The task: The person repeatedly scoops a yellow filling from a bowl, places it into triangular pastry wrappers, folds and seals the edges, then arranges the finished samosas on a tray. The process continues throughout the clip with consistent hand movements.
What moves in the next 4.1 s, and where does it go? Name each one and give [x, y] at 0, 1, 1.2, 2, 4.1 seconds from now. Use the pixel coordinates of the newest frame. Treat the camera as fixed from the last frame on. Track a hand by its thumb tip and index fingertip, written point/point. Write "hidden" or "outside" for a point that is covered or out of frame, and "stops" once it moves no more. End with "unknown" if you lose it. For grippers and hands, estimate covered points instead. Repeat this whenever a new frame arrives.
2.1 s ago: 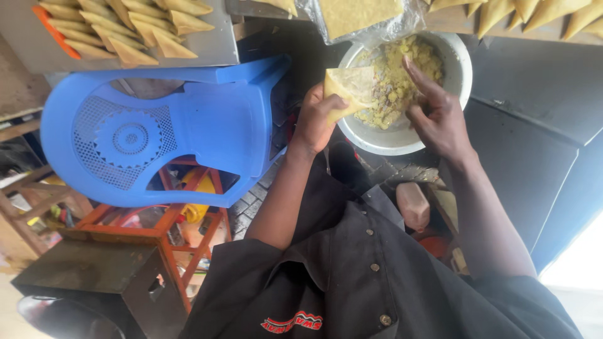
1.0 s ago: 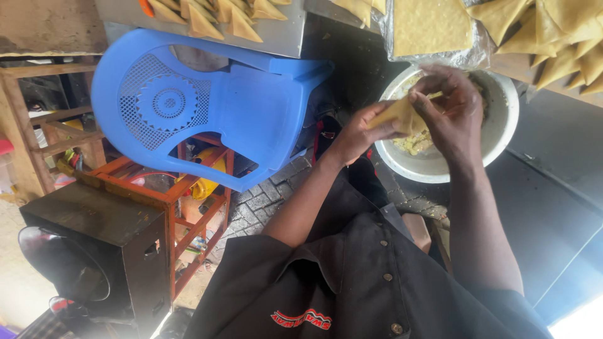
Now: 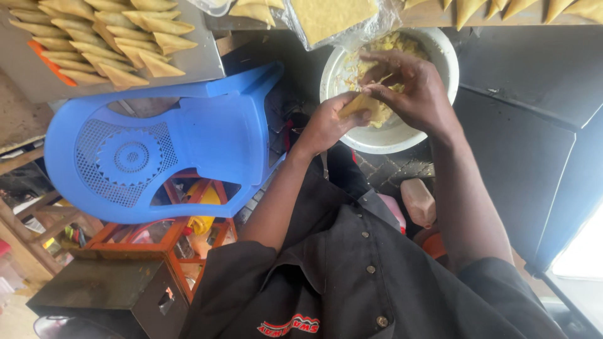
folded triangular samosa: [364, 106] [274, 25] [265, 31] [289, 28] hidden
clear plastic tub of flour paste: [213, 5] [213, 5] [213, 5] [213, 5] [318, 4]
left hand: [371, 117]/[372, 106] [274, 39]/[280, 25] [277, 43]/[272, 22] [297, 46]/[293, 23] [156, 39]/[154, 27]
right hand: [367, 93]/[368, 61] [289, 38]/[298, 6] [287, 32]/[297, 5] [316, 21]/outside outside

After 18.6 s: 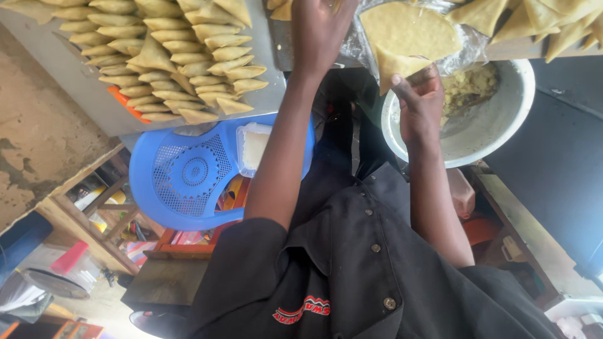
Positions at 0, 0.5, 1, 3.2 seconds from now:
folded triangular samosa: [396, 68] [349, 56] [300, 44] hidden

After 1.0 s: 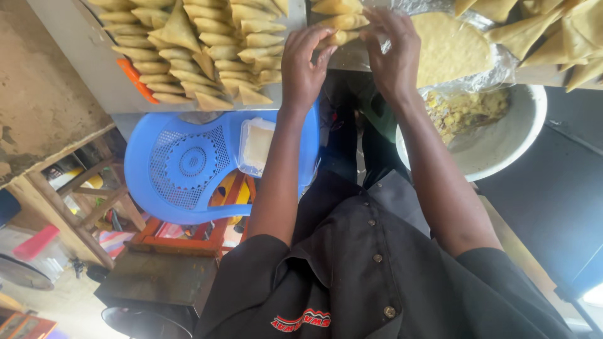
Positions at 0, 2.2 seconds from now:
left hand: [333, 46]/[330, 29] [353, 33]/[350, 15]
right hand: [367, 35]/[370, 12] [505, 13]/[500, 8]

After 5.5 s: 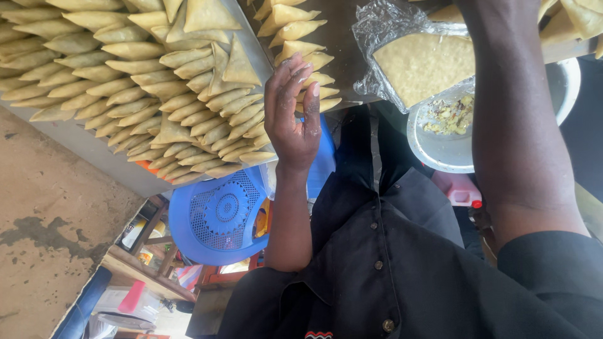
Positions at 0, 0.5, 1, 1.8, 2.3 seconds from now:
folded triangular samosa: hidden hidden outside outside [413, 12]
left hand: [315, 86]/[308, 69] [307, 86]/[299, 72] [361, 87]/[359, 73] [463, 28]/outside [413, 29]/outside

